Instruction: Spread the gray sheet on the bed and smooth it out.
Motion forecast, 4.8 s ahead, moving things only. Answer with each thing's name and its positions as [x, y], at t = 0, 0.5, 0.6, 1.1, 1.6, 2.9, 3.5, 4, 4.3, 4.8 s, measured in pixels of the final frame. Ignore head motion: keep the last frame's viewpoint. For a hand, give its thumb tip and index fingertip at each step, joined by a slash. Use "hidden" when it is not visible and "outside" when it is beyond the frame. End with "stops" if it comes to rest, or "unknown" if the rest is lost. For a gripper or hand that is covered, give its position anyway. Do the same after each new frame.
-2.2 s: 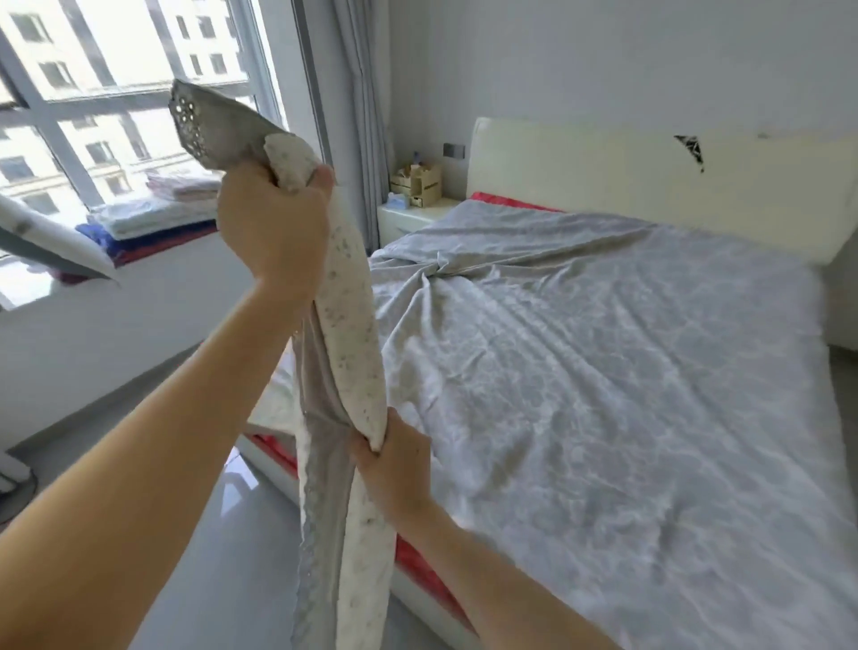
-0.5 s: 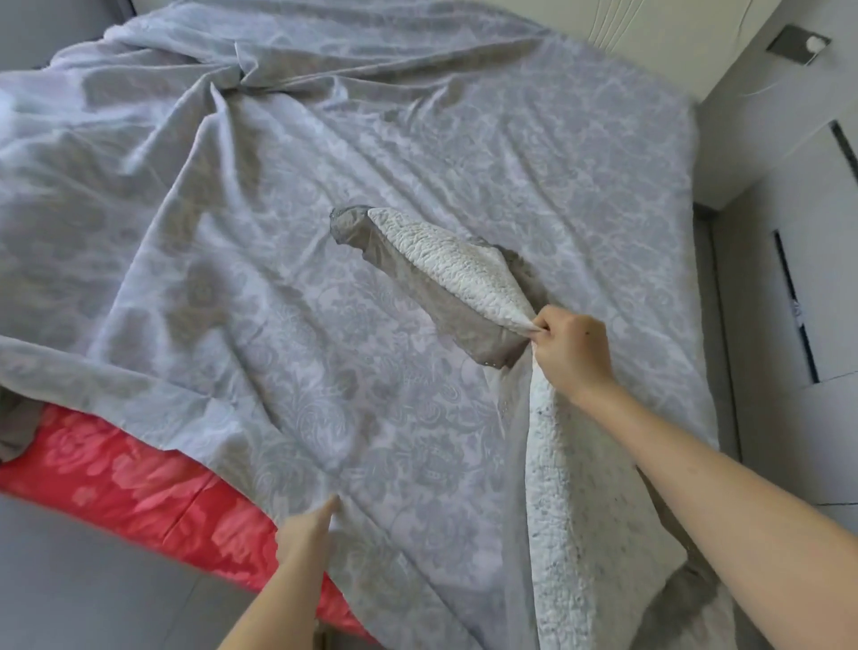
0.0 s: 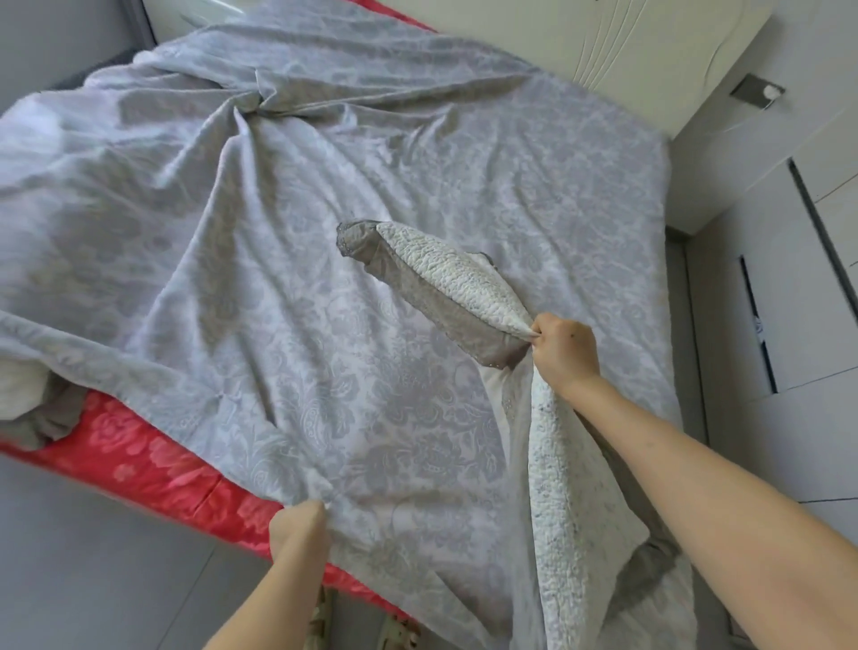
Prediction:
gray floral bed sheet: [357, 250] [354, 226] [376, 212] [376, 212] [376, 212] [376, 212] [376, 212] [632, 583] [633, 586] [617, 564]
white pillow with gray ruffle: [550, 415] [533, 424] [520, 428] [507, 431] [540, 289] [471, 315] stops
right hand: [551, 347]/[546, 346] [524, 359]/[514, 361] [510, 375]/[502, 375] [438, 490]/[490, 453] [730, 292]/[734, 282] [612, 606]/[605, 634] outside outside outside outside

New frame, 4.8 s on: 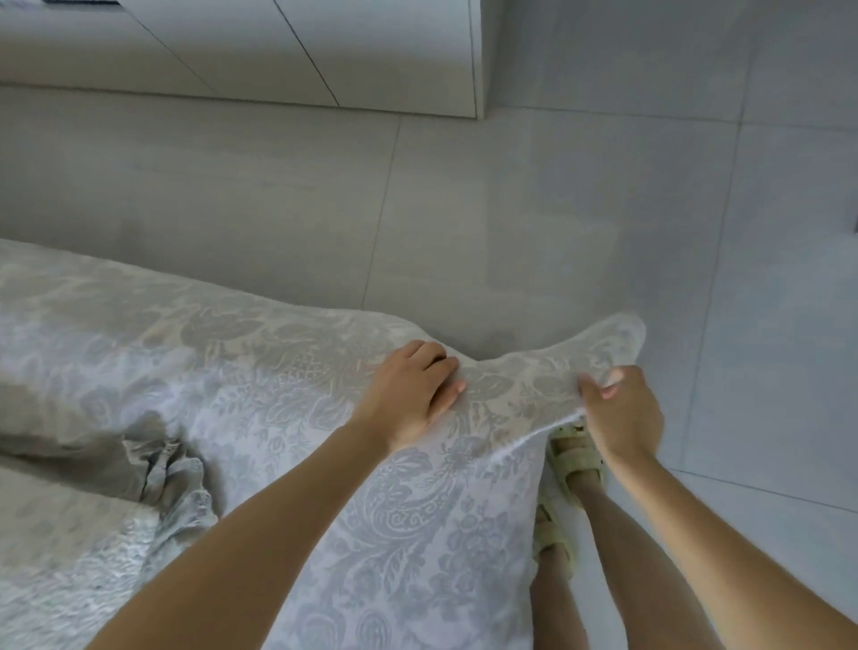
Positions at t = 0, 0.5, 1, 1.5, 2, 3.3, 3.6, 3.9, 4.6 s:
gray floral bed sheet: [349, 523] [387, 498] [393, 494] [380, 485] [375, 488] [391, 493] [408, 499] [403, 523] [424, 537]
left hand: [460, 376]/[448, 374] [497, 401]/[452, 414] [484, 337]/[460, 350] [482, 388]/[474, 393] [455, 262]/[442, 283] [493, 386]/[455, 399] [539, 362]/[476, 394] [581, 421]/[519, 410] [523, 403]/[512, 393]
right hand: [590, 373]/[600, 387] [532, 380]/[534, 427] [513, 369]/[469, 385] [522, 388]/[478, 401] [549, 403]/[533, 460] [591, 462]/[545, 502] [556, 509]/[518, 498] [545, 532]/[516, 522] [556, 446]/[554, 469]

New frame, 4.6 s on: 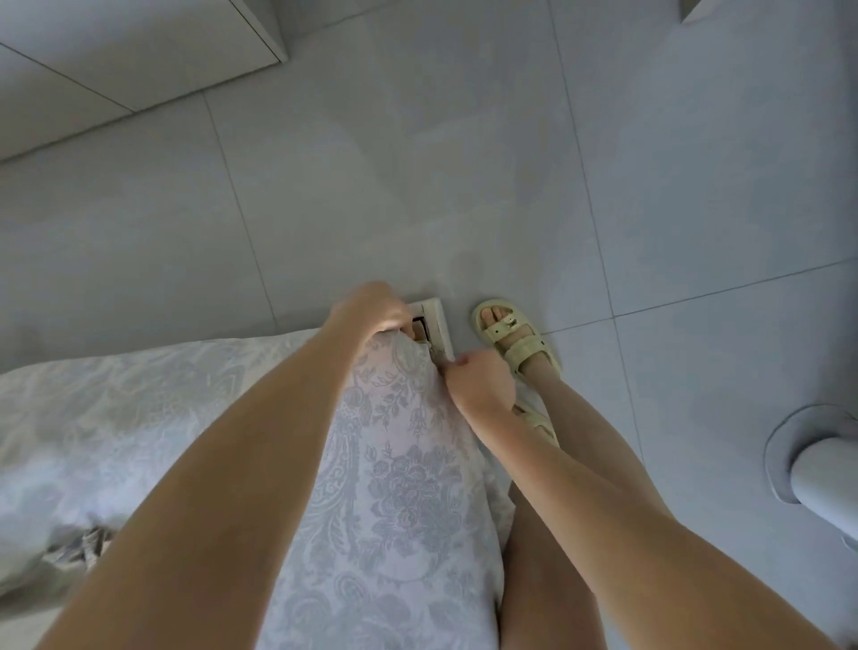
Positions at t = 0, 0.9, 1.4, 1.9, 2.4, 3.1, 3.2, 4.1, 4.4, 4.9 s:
gray floral bed sheet: [362, 496] [231, 470] outside stops
left hand: [410, 334]/[392, 331] [346, 342]/[344, 313] outside unknown
right hand: [455, 358]/[456, 380] [390, 346]/[387, 312] [226, 594]/[250, 632] unknown

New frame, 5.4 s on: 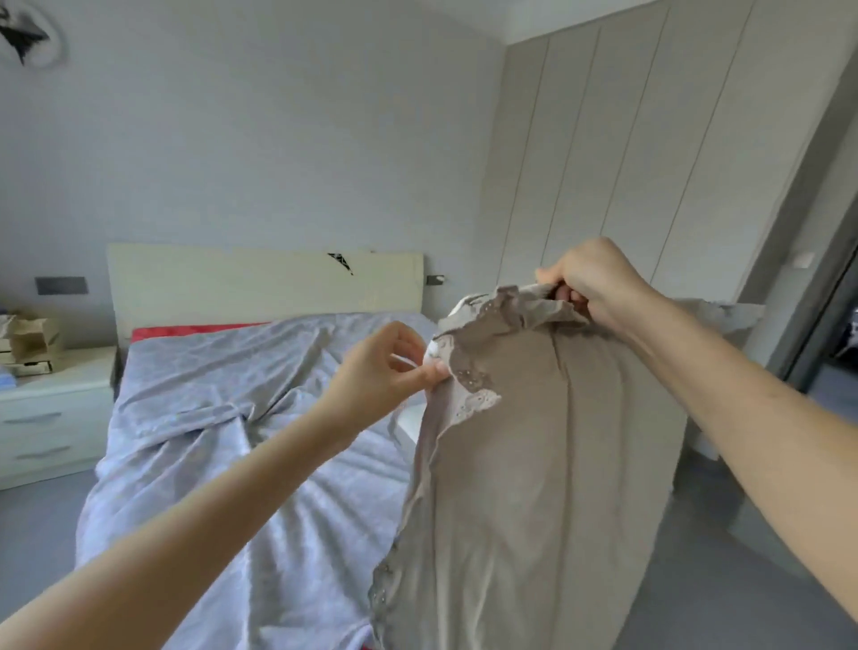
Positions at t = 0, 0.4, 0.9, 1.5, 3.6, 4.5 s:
gray floral bed sheet: [255, 429] [255, 429] [255, 429] [255, 429] [220, 607] outside
white pillow with gray ruffle: [536, 469] [563, 395] [548, 336] [494, 472] stops
left hand: [448, 373]/[428, 365] [515, 303]/[522, 301] [592, 274]/[589, 273] [406, 374]/[404, 372] outside outside
right hand: [538, 280]/[550, 285] [579, 258]/[584, 264] [589, 251]/[599, 251] [483, 342]/[496, 343] outside outside

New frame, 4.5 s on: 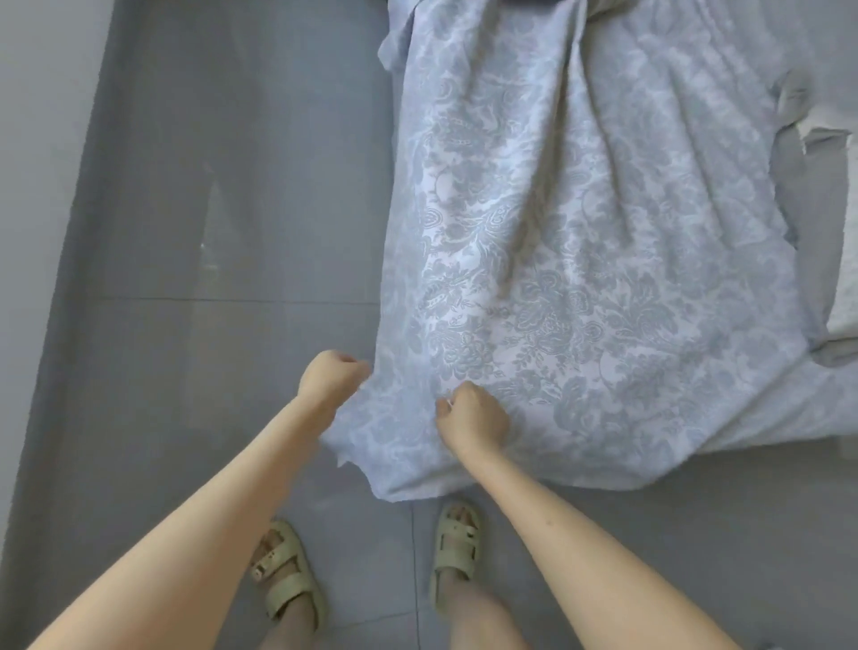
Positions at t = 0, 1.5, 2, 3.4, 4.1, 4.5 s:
gray floral bed sheet: [590, 255] [560, 208] [588, 284] [627, 450] [585, 423] [554, 406]
left hand: [361, 369]/[358, 379] [302, 261]/[288, 264] [535, 407]/[552, 402] [485, 494]/[488, 465] [506, 505]/[504, 447] [484, 472]/[502, 447]
right hand: [443, 396]/[458, 399] [466, 435]/[453, 435] [484, 462]/[462, 469] [484, 482]/[475, 453] [510, 477]/[519, 438] [428, 476]/[409, 452]

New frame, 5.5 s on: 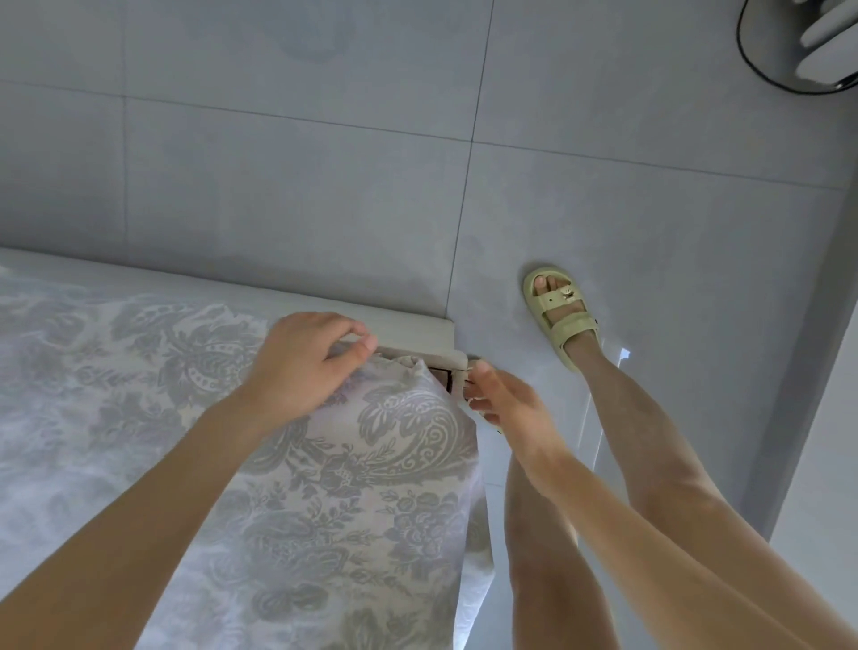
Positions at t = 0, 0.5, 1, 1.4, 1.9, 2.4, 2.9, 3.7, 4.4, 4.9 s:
gray floral bed sheet: [282, 496] [232, 491] [268, 488] [199, 476] [139, 499] [92, 534] [92, 534] [92, 534] [92, 534] outside
left hand: [371, 334]/[362, 339] [309, 327]/[283, 351] [327, 328]/[307, 345] [380, 444]/[363, 385] [366, 337]/[368, 332] outside outside outside outside outside
right hand: [476, 361]/[461, 388] [407, 384]/[413, 387] [415, 351]/[415, 361] [410, 320]/[431, 341] [450, 354]/[466, 365] outside unknown

